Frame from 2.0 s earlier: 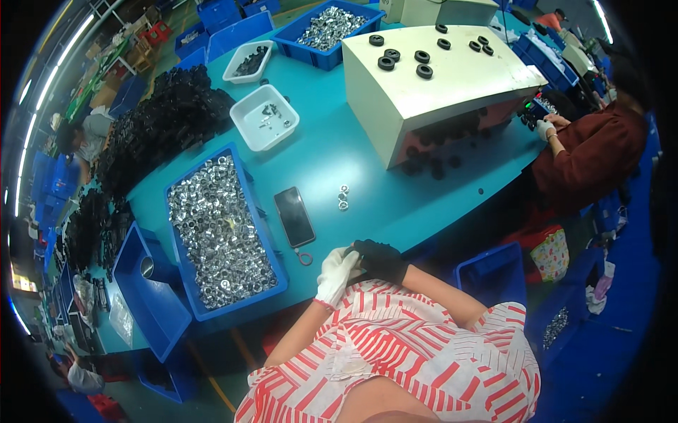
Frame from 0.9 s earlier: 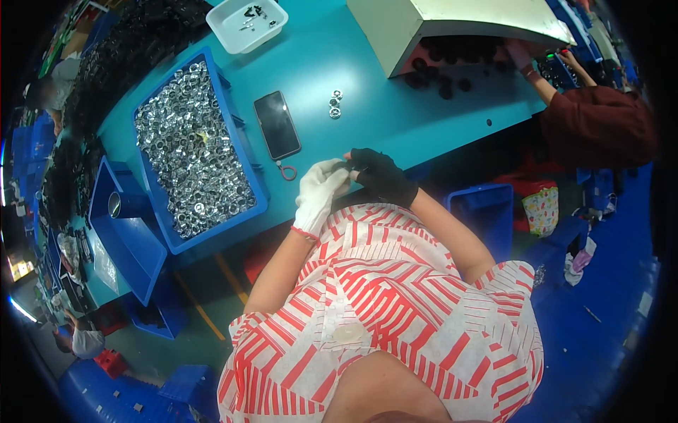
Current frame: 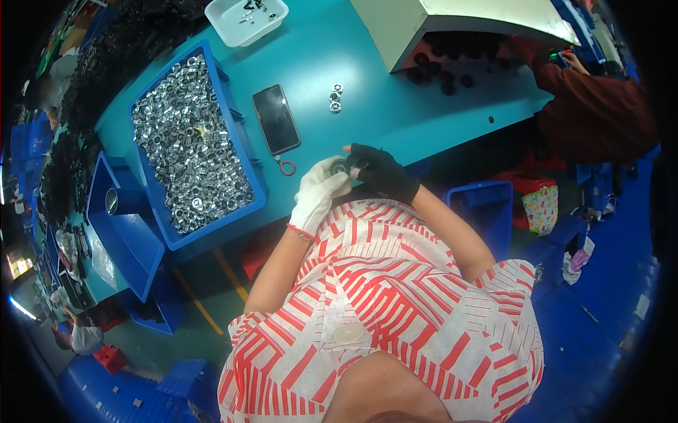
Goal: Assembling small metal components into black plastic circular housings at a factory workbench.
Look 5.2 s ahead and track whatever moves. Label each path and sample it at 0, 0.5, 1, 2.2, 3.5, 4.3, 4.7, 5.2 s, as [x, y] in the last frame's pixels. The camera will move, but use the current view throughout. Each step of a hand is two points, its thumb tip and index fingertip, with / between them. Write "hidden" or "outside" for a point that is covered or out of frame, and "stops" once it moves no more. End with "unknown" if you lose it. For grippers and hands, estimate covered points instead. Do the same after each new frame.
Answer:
black plastic ring housing: [448, 89] [448, 89] [448, 89] [448, 89] [448, 89] [448, 89] [448, 89] [402, 124]
left hand: [346, 174]/[349, 162] [346, 167]/[348, 159] [342, 171]/[344, 162] [343, 176]/[346, 168] [341, 182]/[350, 167] [341, 181]/[338, 173] stops
right hand: [356, 174]/[347, 154] [353, 181]/[350, 158] [351, 183]/[348, 163] [353, 179]/[346, 166] [358, 192]/[353, 168] [414, 176]/[417, 168] [440, 106]/[445, 100] [411, 124]/[400, 122]

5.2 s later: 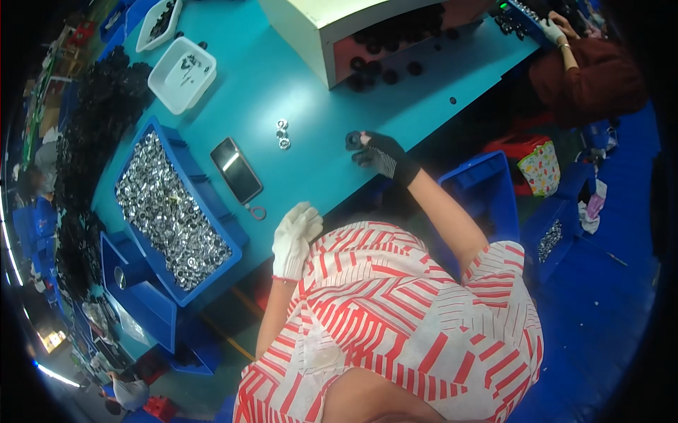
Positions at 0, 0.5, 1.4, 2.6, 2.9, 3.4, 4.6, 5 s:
black plastic ring housing: [354, 141] [320, 201] [277, 219] [301, 205] [304, 200] [306, 204] [304, 203] [308, 196]
shiny metal insert: [284, 144] [284, 144] [291, 142] [313, 194] [314, 193] [317, 198] [308, 202] hidden
left hand: [306, 215]/[309, 204] [304, 208]/[311, 198] [279, 221]/[284, 206] [298, 206]/[305, 192] [304, 203]/[307, 188] [307, 203]/[312, 192] [304, 203]/[313, 188] [315, 203]/[306, 187]
right hand: [365, 135]/[356, 135] [330, 201]/[323, 190] [299, 149]/[298, 136] [324, 197]/[318, 182] [322, 199]/[316, 185] [324, 197]/[319, 188] [321, 208]/[317, 193] [320, 211]/[313, 186]

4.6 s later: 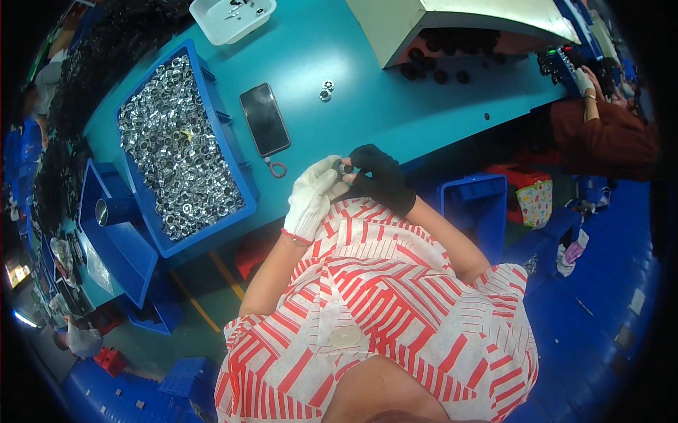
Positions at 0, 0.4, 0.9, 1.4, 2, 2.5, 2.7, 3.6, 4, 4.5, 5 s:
black plastic ring housing: [341, 168] [343, 162] [331, 164] [322, 167] hidden hidden hidden [372, 167] [361, 169] [359, 166] [389, 183]
shiny metal insert: [344, 168] hidden hidden hidden hidden hidden hidden hidden hidden [359, 166] [388, 183]
left hand: [335, 169]/[344, 157] [345, 172]/[336, 154] [340, 169]/[331, 155] [330, 166]/[324, 159] [345, 181]/[342, 170] [361, 186]/[361, 181] [375, 180]/[376, 175] [374, 170]/[376, 161] [361, 170]/[364, 161] [362, 171]/[366, 162] [352, 166]/[350, 160]
right hand: [352, 179]/[352, 163] [346, 182]/[345, 156] [337, 172]/[339, 160] [330, 176]/[331, 163] [345, 191]/[343, 177] [357, 193]/[361, 186] [369, 187]/[373, 180] [368, 183]/[369, 160] [360, 186]/[361, 163] [368, 176]/[364, 157] [391, 185]/[390, 174]

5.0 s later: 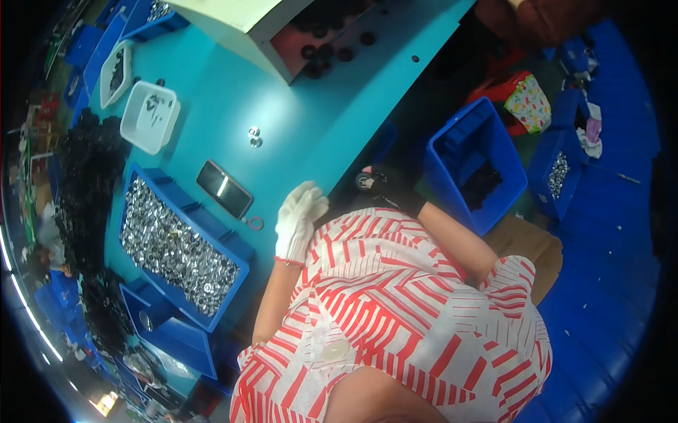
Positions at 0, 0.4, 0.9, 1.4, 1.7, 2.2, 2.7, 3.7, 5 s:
black plastic ring housing: [345, 55] [345, 55] [351, 67] [299, 169] [287, 200] [281, 215] [272, 229] hidden [286, 198]
left hand: [312, 192]/[314, 183] [307, 196]/[309, 190] [302, 206]/[304, 197] [283, 193]/[294, 182] [283, 208]/[291, 196] [284, 215]/[289, 200] [276, 226]/[281, 213] [296, 198]/[296, 187] [301, 193]/[301, 188]
right hand: [365, 183]/[362, 171] [383, 135]/[385, 124] [349, 77]/[349, 69] [317, 153]/[303, 161] [308, 196]/[296, 181] [305, 216]/[286, 196] [275, 136]/[269, 134] [312, 211]/[298, 197] [307, 192]/[296, 177]

